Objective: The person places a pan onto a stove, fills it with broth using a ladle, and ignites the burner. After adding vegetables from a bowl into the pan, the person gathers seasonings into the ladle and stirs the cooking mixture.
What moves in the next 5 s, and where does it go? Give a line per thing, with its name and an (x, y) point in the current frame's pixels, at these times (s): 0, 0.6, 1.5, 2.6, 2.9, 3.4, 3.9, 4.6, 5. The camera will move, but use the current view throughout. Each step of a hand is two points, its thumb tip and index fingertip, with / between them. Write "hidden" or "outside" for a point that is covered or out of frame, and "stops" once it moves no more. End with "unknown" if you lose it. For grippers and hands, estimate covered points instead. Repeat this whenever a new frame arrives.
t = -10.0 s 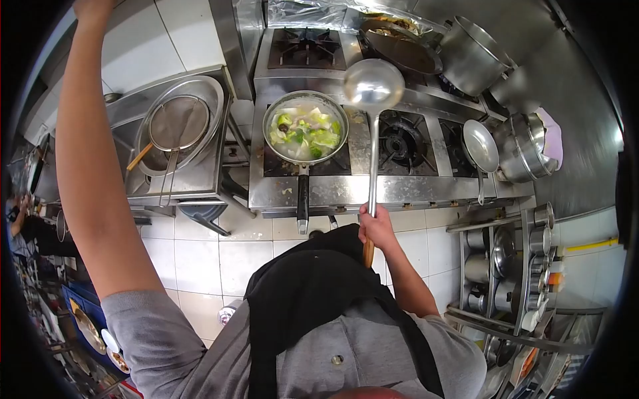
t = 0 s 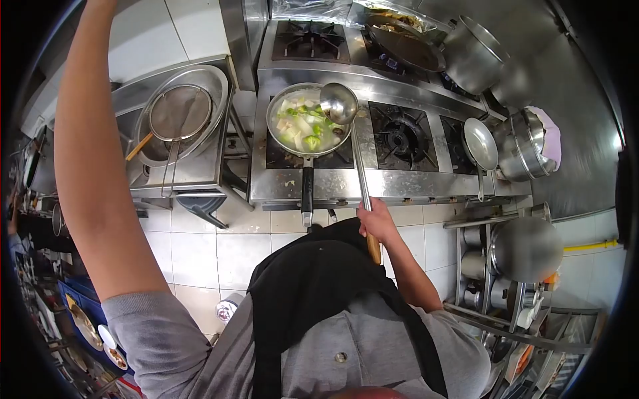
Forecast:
steel ladle with wooden handle: hidden (355, 153) (287, 179) (327, 302) (319, 312) (325, 311) (326, 309) (323, 319) (350, 211)

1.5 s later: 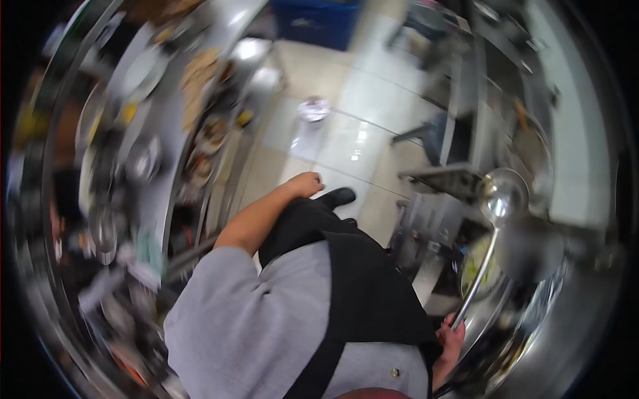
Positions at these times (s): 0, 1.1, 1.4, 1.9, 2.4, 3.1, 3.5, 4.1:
steel ladle with wooden handle: (490, 249) (336, 232) (333, 220) (326, 225) (328, 227) (341, 229) (450, 293) (455, 295)
right hand: (443, 325)/(449, 319) (330, 287)/(331, 282) (325, 274)/(327, 269) (321, 274)/(322, 272) (320, 276)/(321, 274) (321, 285)/(324, 283) (383, 329)/(387, 326) (412, 318)/(411, 321)

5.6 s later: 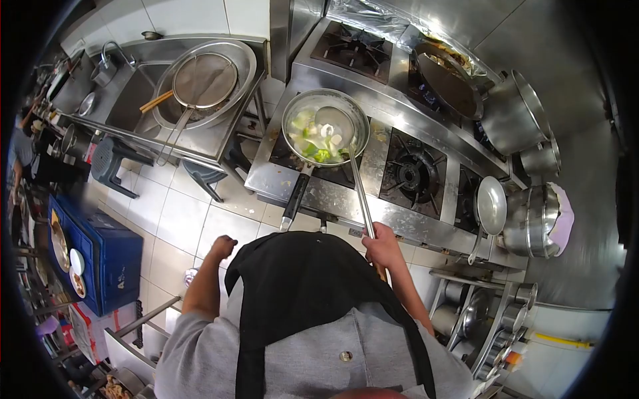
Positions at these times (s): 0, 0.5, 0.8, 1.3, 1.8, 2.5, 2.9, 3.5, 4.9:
steel ladle with wooden handle: (357, 180) (353, 185) (344, 185) (349, 157) (360, 157) (358, 176) (360, 180) (346, 178) (351, 180)
left hand: (237, 243)/(233, 246) (238, 243)/(235, 247) (236, 253)/(232, 255) (234, 257)/(231, 260) (227, 260)/(225, 267) (233, 256)/(232, 256) (243, 240)/(241, 241) (237, 247)/(234, 247) (237, 254)/(234, 260)
right hand: (365, 239)/(366, 236) (374, 256)/(378, 252) (368, 248)/(372, 243) (371, 216)/(375, 210) (372, 207)/(377, 205) (360, 216)/(364, 222) (366, 239)/(370, 239) (363, 238)/(368, 234) (360, 222)/(362, 226)

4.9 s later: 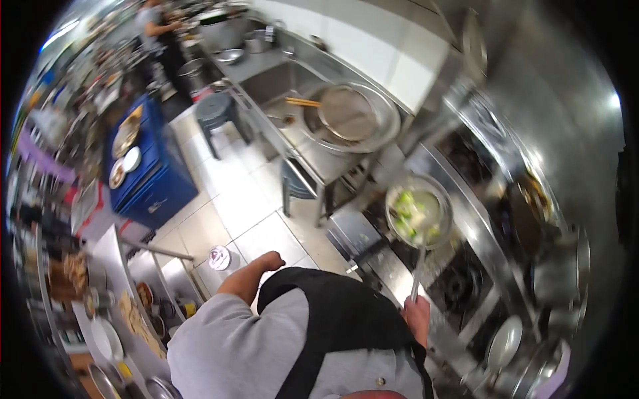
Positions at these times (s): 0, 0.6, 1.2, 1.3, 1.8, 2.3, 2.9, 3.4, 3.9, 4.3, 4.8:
steel ladle with wooden handle: (420, 261) (432, 261) (422, 266) (419, 266) (419, 253) (433, 244) (427, 247) (424, 256) (418, 262) (422, 251) (436, 251)
left hand: (284, 264)/(277, 266) (278, 265)/(271, 269) (279, 269)/(273, 270) (280, 270)/(275, 271) (284, 265)/(277, 267) (282, 262)/(274, 267) (281, 268)/(275, 270) (288, 260)/(281, 261) (286, 268)/(285, 267) (288, 263)/(289, 262) (286, 265)/(282, 264)
right hand: (408, 297)/(407, 301) (403, 314)/(406, 314) (399, 329)/(403, 328) (400, 330)/(404, 328) (406, 309)/(410, 310) (416, 297)/(420, 299) (409, 291)/(410, 296) (408, 308)/(410, 312) (406, 323)/(409, 323) (410, 307)/(415, 306) (421, 290)/(426, 292)

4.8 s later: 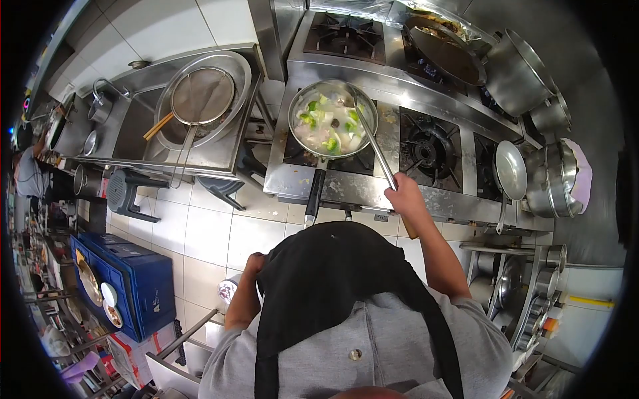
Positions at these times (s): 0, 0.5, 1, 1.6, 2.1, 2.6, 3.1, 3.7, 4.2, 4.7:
steel ladle with wooden handle: (374, 145) (362, 149) (366, 159) (363, 177) (364, 154) (360, 131) (353, 161) (363, 177) (374, 138) (381, 138)
right hand: (389, 191)/(396, 188) (375, 190)/(381, 188) (389, 210)/(395, 210) (394, 234)/(399, 231) (389, 210)/(395, 207) (380, 183)/(386, 179) (385, 218)/(390, 211) (397, 234)/(399, 230) (399, 190)/(404, 183) (393, 187)/(399, 185)

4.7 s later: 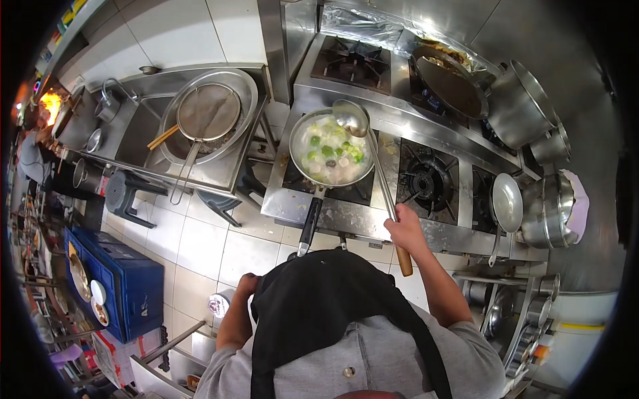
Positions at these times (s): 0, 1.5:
steel ladle with wooden handle: (380, 172) (361, 196)
right hand: (388, 221)/(395, 219) (386, 249)/(390, 244)

